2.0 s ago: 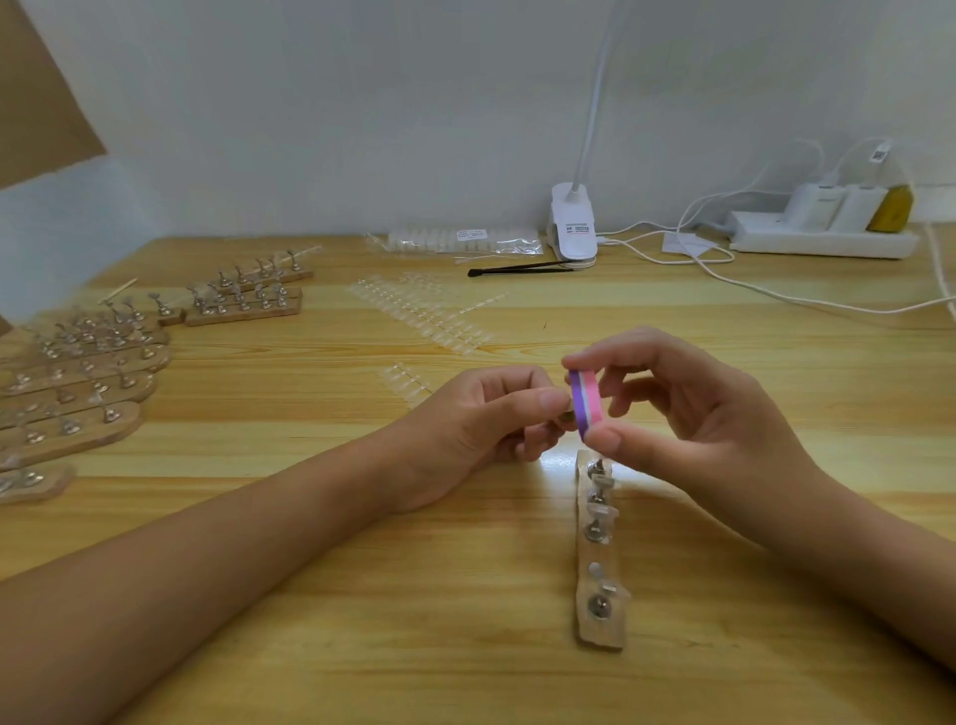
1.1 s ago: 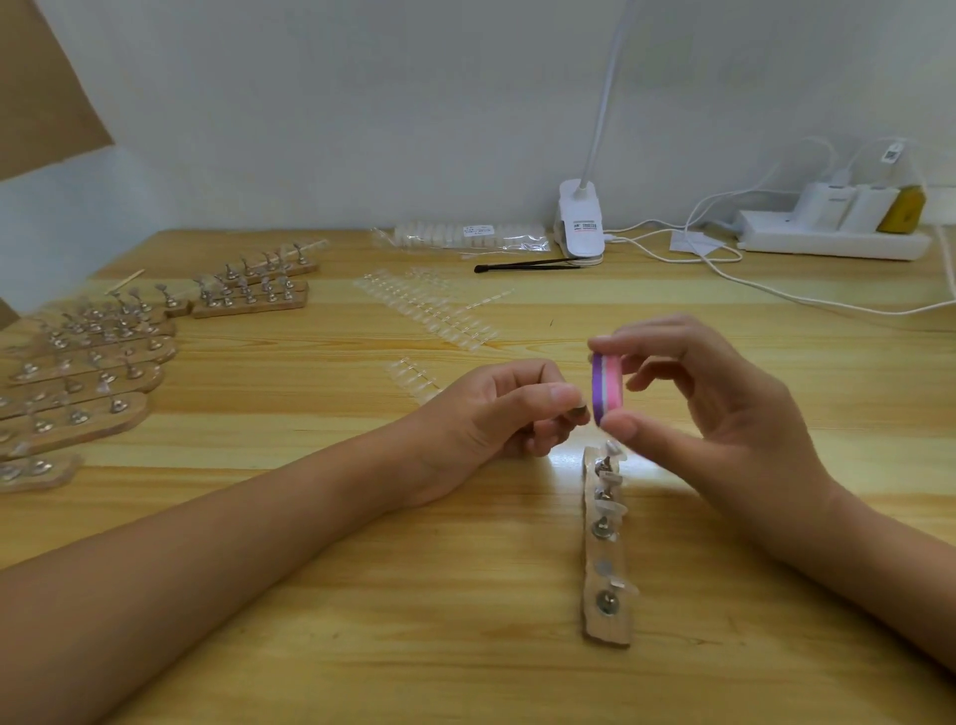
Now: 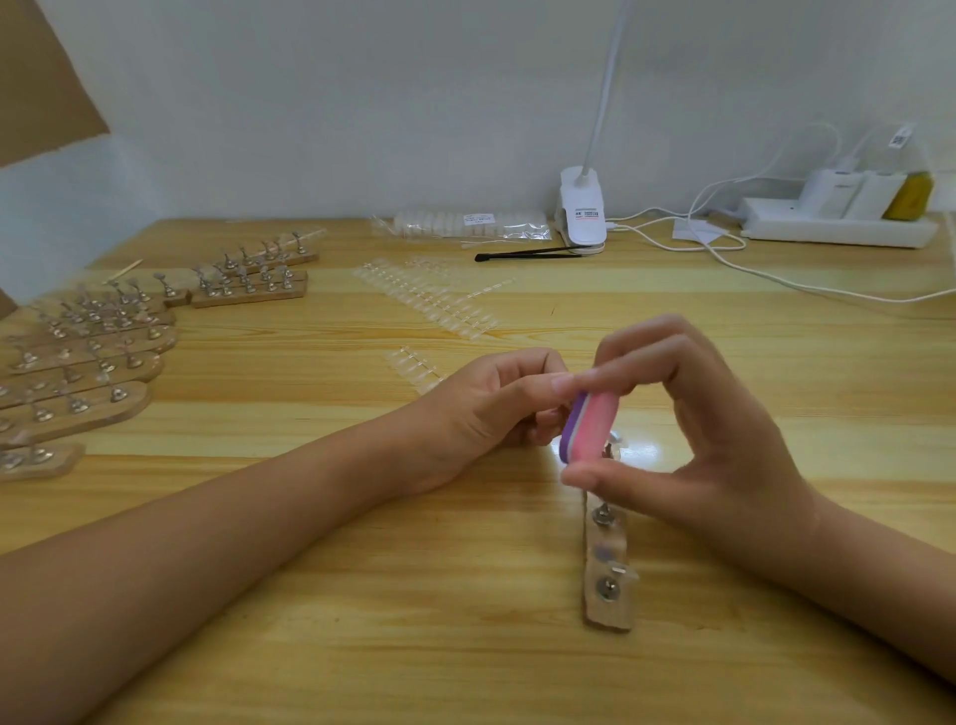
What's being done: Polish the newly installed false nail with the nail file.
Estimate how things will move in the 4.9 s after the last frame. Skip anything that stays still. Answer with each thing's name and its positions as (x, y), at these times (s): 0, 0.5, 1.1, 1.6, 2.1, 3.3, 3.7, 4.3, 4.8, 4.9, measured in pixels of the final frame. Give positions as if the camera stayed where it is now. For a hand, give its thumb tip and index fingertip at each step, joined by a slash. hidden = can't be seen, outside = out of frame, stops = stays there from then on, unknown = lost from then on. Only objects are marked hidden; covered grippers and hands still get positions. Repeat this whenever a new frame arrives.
pink and purple nail buffer: (589, 428) (587, 420) (596, 381) (573, 366) (596, 381) (599, 445) (620, 367) (605, 375) (608, 398) (611, 389)
metal stand with clear false nail: hidden hidden (569, 406) (581, 411) (576, 395) hidden (584, 372) (583, 405) (590, 409) (591, 409)
left hand: (578, 384)/(564, 405) (572, 383)/(561, 406) (575, 383)/(562, 409) (600, 386)/(600, 409) (588, 372)/(579, 401) (566, 337)/(580, 372) (582, 358)/(590, 376) (585, 392)/(591, 404) (589, 390)/(587, 404) (590, 390)/(581, 403)
right hand: (568, 447)/(592, 366) (569, 442)/(590, 360) (575, 422)/(590, 340) (580, 395)/(567, 322) (607, 403)/(586, 326) (607, 442)/(564, 353) (615, 404)/(608, 322) (596, 421)/(617, 348) (592, 433)/(622, 354) (592, 428)/(625, 347)

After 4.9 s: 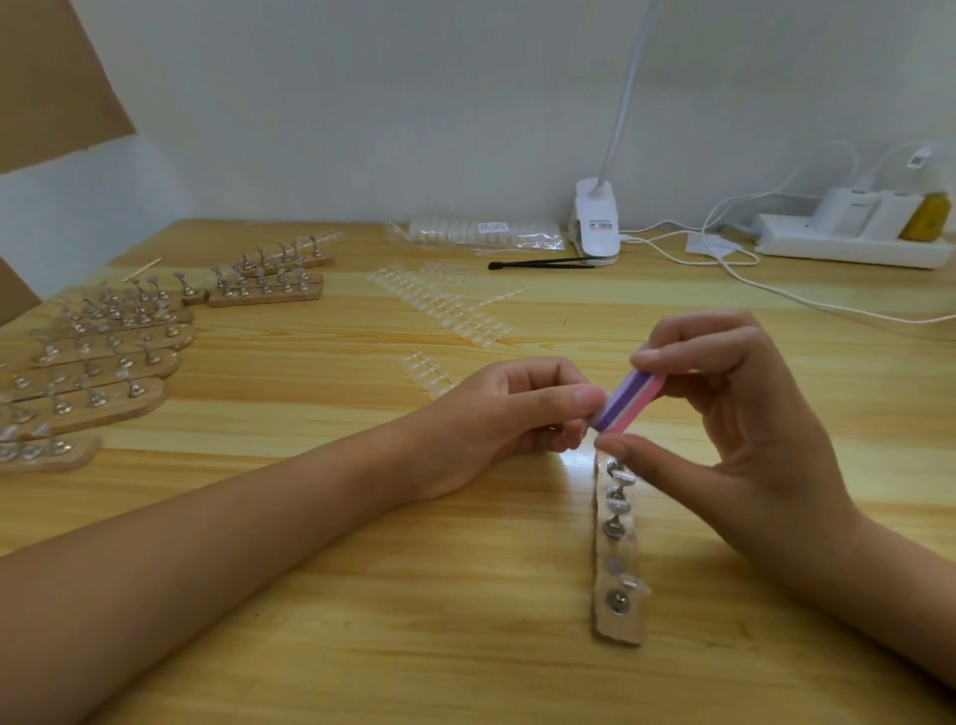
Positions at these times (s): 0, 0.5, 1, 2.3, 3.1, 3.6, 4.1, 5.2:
pink and purple nail buffer: (627, 402) (655, 343) (650, 401) (646, 409) (646, 409) (647, 410) (648, 409) (676, 338)
metal stand with clear false nail: (604, 421) (611, 425) (596, 480) (617, 558) stops
metal stand with clear false nail: (620, 596) (620, 596) (620, 596) (620, 596) (620, 596) (620, 596) (626, 588) (591, 377)
left hand: (605, 402)/(595, 415) (605, 413)/(589, 430) (603, 445)/(562, 502) (643, 547)/(552, 514) (630, 567)/(626, 435) (590, 562)/(624, 436) (651, 588)/(625, 541) (590, 353)/(617, 370)
right hand: (608, 440)/(643, 361) (638, 377)/(647, 301) (639, 420)/(618, 381) (632, 432)/(613, 384) (635, 429)/(608, 387) (636, 430)/(610, 387) (631, 429)/(614, 385) (675, 358)/(662, 307)

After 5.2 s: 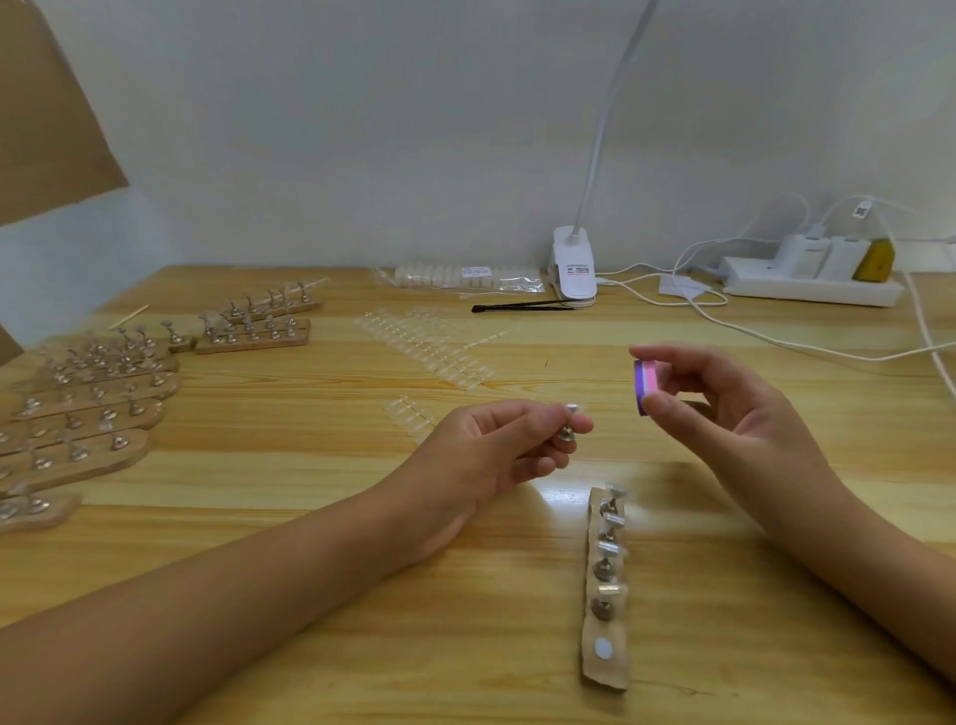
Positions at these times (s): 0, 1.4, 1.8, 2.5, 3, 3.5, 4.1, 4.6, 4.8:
pink and purple nail buffer: (647, 386) (633, 410) (634, 400) (628, 411) (616, 425) (603, 435) (601, 434) (615, 410) (597, 422)
metal stand with clear false nail: (568, 426) (499, 485) (564, 421) (563, 412) (561, 416) (569, 432) (577, 430) (578, 426) (580, 435)
left hand: (566, 403)/(593, 417) (518, 510)/(501, 478) (559, 426)/(579, 404) (566, 411)/(580, 408) (560, 426)/(577, 407) (561, 440)/(582, 413) (576, 437)/(596, 429) (578, 431)/(590, 426) (585, 439)/(598, 434)
right hand: (646, 405)/(633, 356) (628, 432)/(617, 387) (643, 410)/(618, 377) (644, 428)/(607, 386) (628, 442)/(601, 384) (612, 461)/(589, 390) (607, 464)/(587, 386) (629, 441)/(603, 362) (611, 458)/(580, 383)

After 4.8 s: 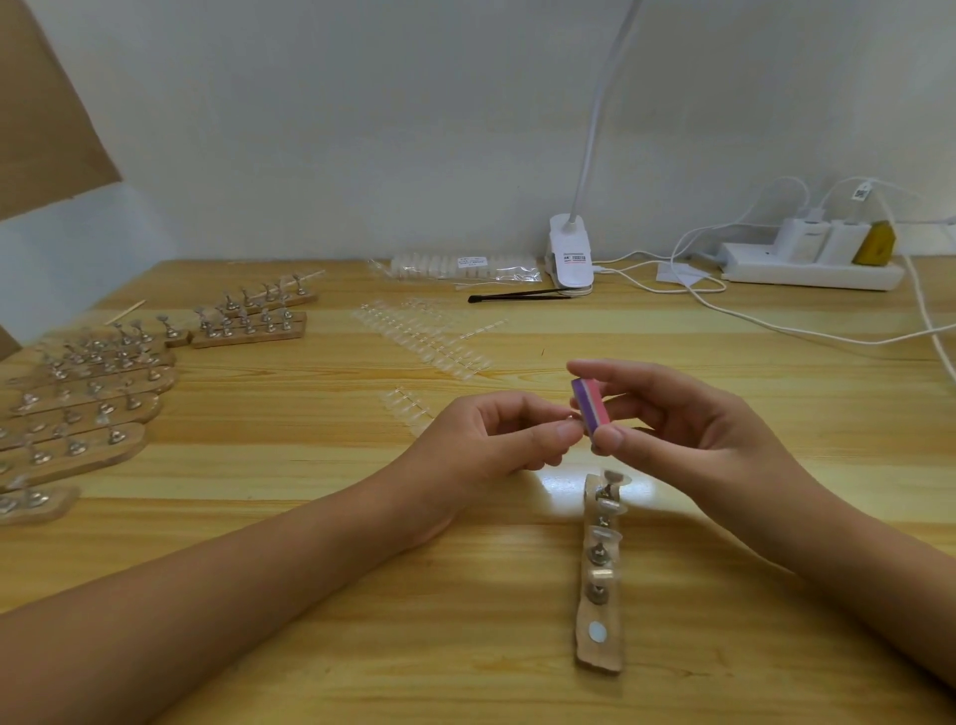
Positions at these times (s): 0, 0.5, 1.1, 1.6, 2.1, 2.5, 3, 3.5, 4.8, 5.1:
pink and purple nail buffer: (590, 407) (589, 414) (588, 415) (589, 429) (590, 421) (583, 439) (608, 426) (598, 413) (608, 397) (603, 408)
metal stand with clear false nail: (574, 420) (567, 405) (570, 414) (559, 401) (545, 390) (549, 395) (551, 398) (570, 412) (574, 415) (577, 423)
left hand: (579, 424)/(592, 419) (576, 408)/(576, 420) (580, 420)/(577, 421) (572, 399)/(564, 415) (558, 392)/(559, 399) (569, 400)/(564, 409) (576, 414)/(569, 411) (571, 414)/(575, 421) (583, 426)/(589, 432) (583, 426)/(585, 439)
right hand: (604, 442)/(574, 369) (608, 444)/(573, 372) (605, 446)/(570, 374) (602, 452)/(563, 390) (599, 446)/(565, 397) (598, 462)/(565, 413) (611, 430)/(577, 402) (598, 431)/(605, 380) (627, 405)/(616, 365) (623, 418)/(612, 376)

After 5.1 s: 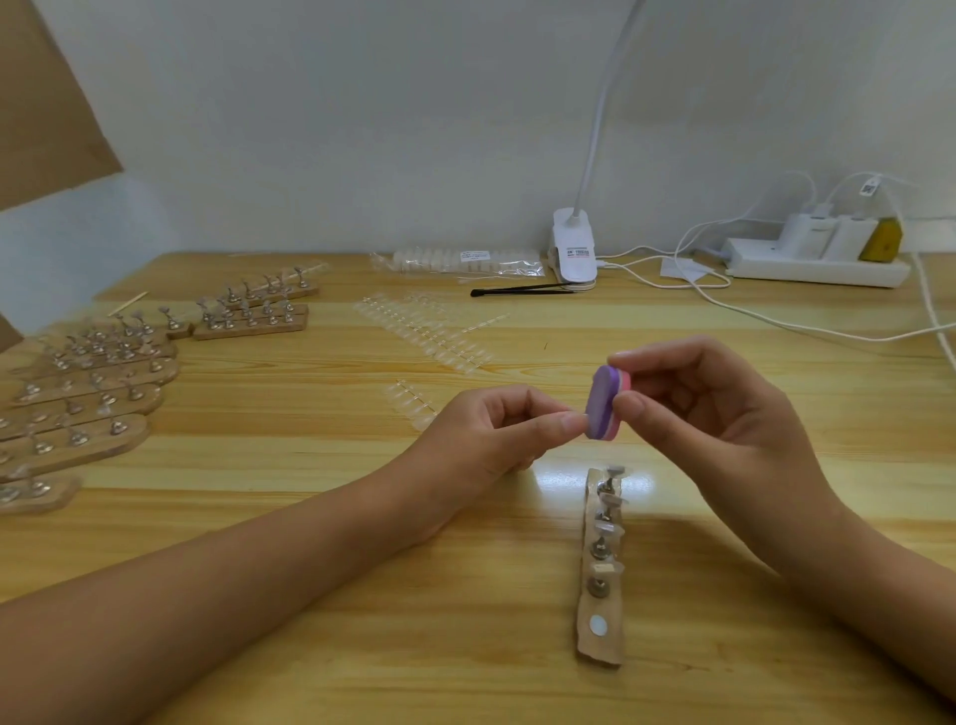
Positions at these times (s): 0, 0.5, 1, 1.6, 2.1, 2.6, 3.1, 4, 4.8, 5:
pink and purple nail buffer: (606, 402) (614, 397) (597, 422) (601, 424) (602, 431) (610, 421) (609, 414) (592, 433) (596, 433) (619, 397)
right hand: (627, 412)/(615, 371) (632, 409)/(626, 368) (616, 421)/(596, 386) (601, 416)/(593, 389) (595, 422)/(583, 391) (600, 414)/(587, 383) (614, 397)/(589, 375) (609, 412)/(582, 391) (610, 416)/(593, 389) (644, 389)/(604, 356)

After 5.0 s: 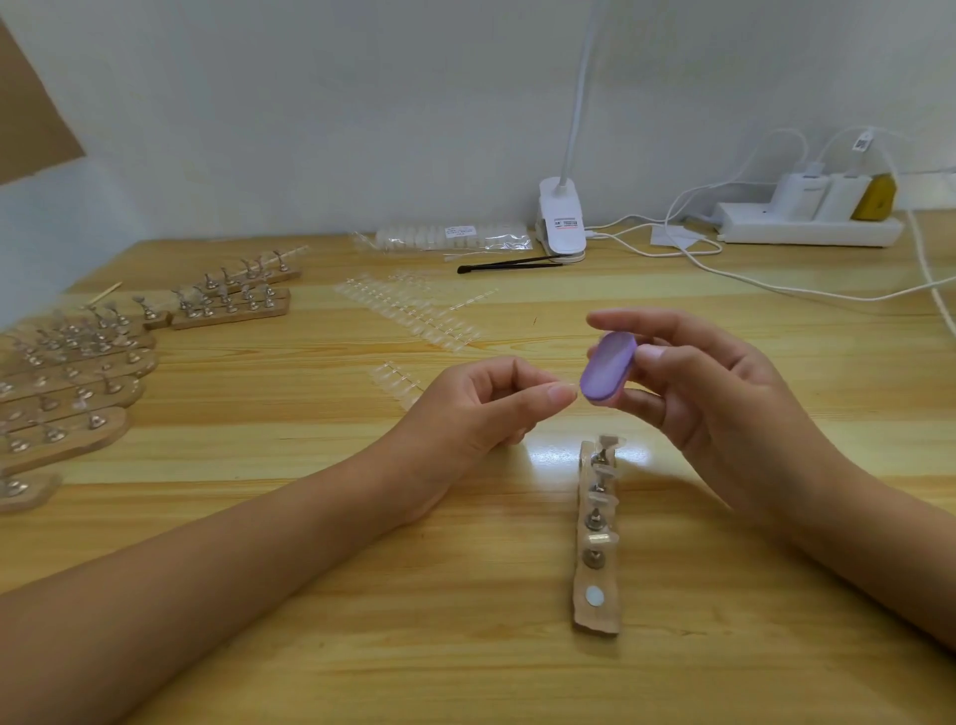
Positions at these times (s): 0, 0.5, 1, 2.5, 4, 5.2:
pink and purple nail buffer: (609, 366) (588, 381) (587, 397) (585, 400) (643, 333) (633, 346)
metal stand with clear false nail: (571, 389) (565, 381) (572, 409) (562, 381) (604, 593) (600, 598)
metal stand with clear false nail: (596, 514) (596, 514) (596, 514) (596, 514) (596, 514) (569, 433)
left hand: (574, 395)/(573, 403) (570, 388)/(577, 395) (580, 420)/(578, 419) (569, 392)/(585, 391) (627, 573)/(632, 528) (563, 437)/(566, 416)
right hand: (635, 357)/(592, 324) (595, 411)/(575, 326) (606, 415)/(541, 367) (583, 410)/(604, 361) (655, 324)/(654, 307) (650, 340)/(636, 317)

